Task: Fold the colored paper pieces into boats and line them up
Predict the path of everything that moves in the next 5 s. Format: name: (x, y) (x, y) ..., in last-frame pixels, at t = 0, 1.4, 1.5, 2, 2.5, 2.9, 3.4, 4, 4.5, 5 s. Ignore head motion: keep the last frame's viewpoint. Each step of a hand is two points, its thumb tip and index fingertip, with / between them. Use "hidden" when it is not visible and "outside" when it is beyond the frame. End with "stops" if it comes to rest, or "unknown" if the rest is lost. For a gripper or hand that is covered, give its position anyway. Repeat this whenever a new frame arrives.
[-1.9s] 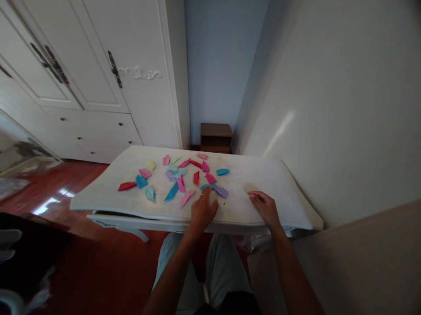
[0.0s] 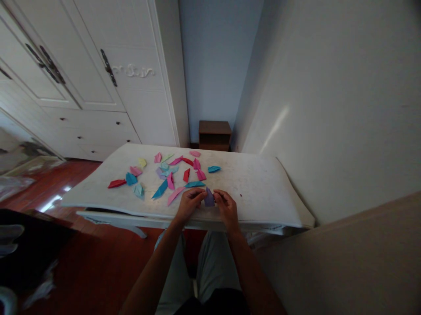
purple folded paper: (209, 198) (213, 192) (213, 193) (218, 191) (261, 175) (272, 167) (274, 161) stops
left hand: (207, 193)/(207, 194) (211, 198)/(208, 200) (211, 198)/(208, 200) (208, 192)/(210, 200) (209, 194)/(209, 200) (208, 193)/(209, 201) (210, 194)/(211, 203) (213, 196)/(213, 203) (211, 195)/(211, 202) (209, 192)/(209, 201)
right hand: (216, 195)/(213, 191) (215, 198)/(214, 193) (216, 197)/(214, 194) (222, 193)/(221, 196) (263, 175)/(260, 177) (278, 169)/(274, 169) (274, 164)/(276, 160) (272, 169)/(273, 165) (273, 168)/(275, 162) (220, 175)/(217, 174)

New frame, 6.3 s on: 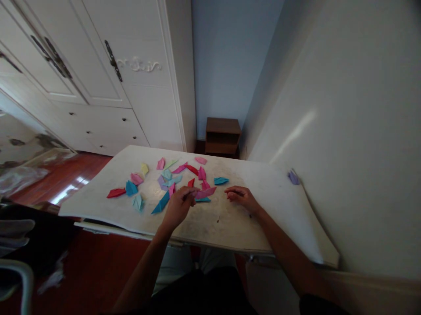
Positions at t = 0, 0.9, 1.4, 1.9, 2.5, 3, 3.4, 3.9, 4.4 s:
long pink paper boat: (205, 193) (236, 179) (263, 169) (299, 206) (295, 202) stops
left hand: (195, 194)/(199, 192) (232, 178)/(227, 176) (258, 164)/(252, 164) (295, 196)/(291, 195) (288, 198)/(286, 197) (269, 202)/(271, 201) (212, 214)/(211, 216) (207, 206)/(207, 208) (207, 205)/(207, 208)
right hand: (229, 193)/(225, 192) (244, 177)/(242, 181) (248, 174)/(246, 180) (238, 184)/(238, 186) (237, 184)/(236, 186) (238, 185)/(237, 186) (239, 183)/(238, 186) (230, 179)/(231, 180) (225, 177)/(227, 178)

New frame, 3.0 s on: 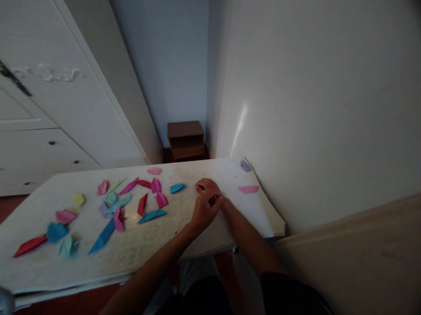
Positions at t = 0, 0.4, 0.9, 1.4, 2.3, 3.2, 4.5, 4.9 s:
short blue folded paper: (178, 188) (178, 188) (178, 188) (173, 184) (151, 213) (151, 212) (160, 195) (191, 170)
left hand: (220, 198)/(222, 196) (164, 230)/(165, 232) (159, 222)/(162, 224) (158, 221)/(161, 224) (152, 217)/(155, 223) (155, 217)/(157, 225) (151, 215)/(158, 213) (154, 218)/(160, 214)
right hand: (196, 188)/(195, 189) (196, 186)/(196, 189) (186, 185)/(189, 185) (179, 184)/(183, 184) (162, 210)/(163, 205) (161, 213)/(162, 211) (168, 195)/(170, 195) (198, 170)/(200, 170)

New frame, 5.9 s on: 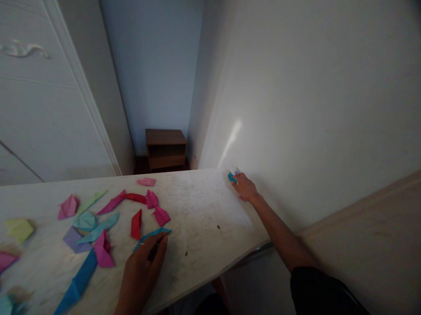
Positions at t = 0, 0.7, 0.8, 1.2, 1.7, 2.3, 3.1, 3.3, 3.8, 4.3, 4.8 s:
red paper boat: (136, 225) (136, 225) (136, 225) (136, 225) (136, 225) (136, 225) (148, 228) (161, 231) (191, 208) (230, 195) (234, 199)
left hand: (168, 240)/(167, 235) (168, 240)/(167, 235) (168, 240)/(167, 235) (168, 240)/(167, 235) (164, 241)/(166, 237) (137, 239)/(132, 230) (121, 244)/(127, 240) (136, 241)/(140, 240) (174, 212)/(176, 214) (221, 193)/(222, 195) (229, 202)/(227, 194)
right hand: (233, 182)/(232, 179) (226, 183)/(233, 185) (227, 183)/(233, 184) (222, 187)/(225, 186) (190, 209)/(193, 216) (191, 210)/(193, 218) (191, 216)/(194, 222) (191, 216)/(193, 222) (191, 216)/(195, 223) (190, 226)/(194, 229) (189, 228)/(184, 216)

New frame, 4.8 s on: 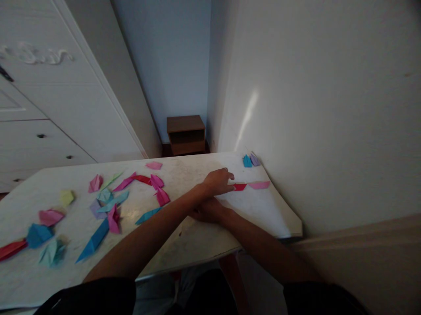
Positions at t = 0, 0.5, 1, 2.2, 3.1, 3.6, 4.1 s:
magenta folded paper: (162, 197) (162, 197) (162, 197) (154, 204) (131, 227) (131, 225) (168, 188)
left hand: (233, 189)/(232, 181) (241, 192)/(239, 184) (215, 188)/(218, 187) (131, 237)/(137, 242) (130, 234)/(138, 231) (130, 231)/(140, 228) (131, 233)/(139, 228)
right hand: (187, 211)/(184, 199) (188, 212)/(183, 198) (192, 209)/(187, 200) (159, 201)/(163, 200) (138, 229)/(144, 224) (138, 226)/(145, 220) (175, 188)/(179, 185)

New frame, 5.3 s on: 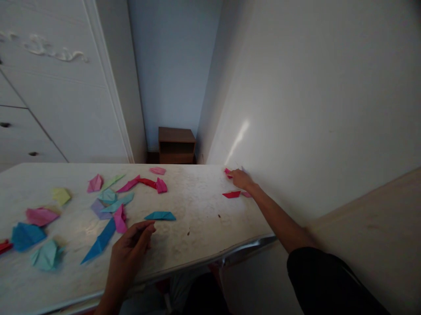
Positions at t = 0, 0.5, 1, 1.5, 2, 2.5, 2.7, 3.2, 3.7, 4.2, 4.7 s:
long blue paper boat: (160, 216) (160, 216) (160, 216) (160, 216) (160, 216) (160, 216) (160, 216) (160, 216) (160, 216) (165, 205) (187, 198)
left hand: (153, 228)/(152, 225) (154, 228)/(152, 225) (153, 228)/(152, 225) (155, 228)/(152, 225) (154, 226)/(152, 225) (155, 226)/(152, 224) (155, 226)/(152, 224) (154, 228)/(155, 226) (152, 225)/(155, 208) (153, 216)/(158, 212) (175, 201)/(175, 195)
right hand: (234, 179)/(228, 177) (235, 181)/(230, 180) (232, 179)/(234, 172) (230, 179)/(234, 174) (229, 177)/(233, 172) (225, 183)/(228, 174) (210, 191)/(212, 181) (184, 211)/(180, 210) (186, 215)/(182, 217) (186, 216)/(182, 218) (185, 221)/(181, 223)

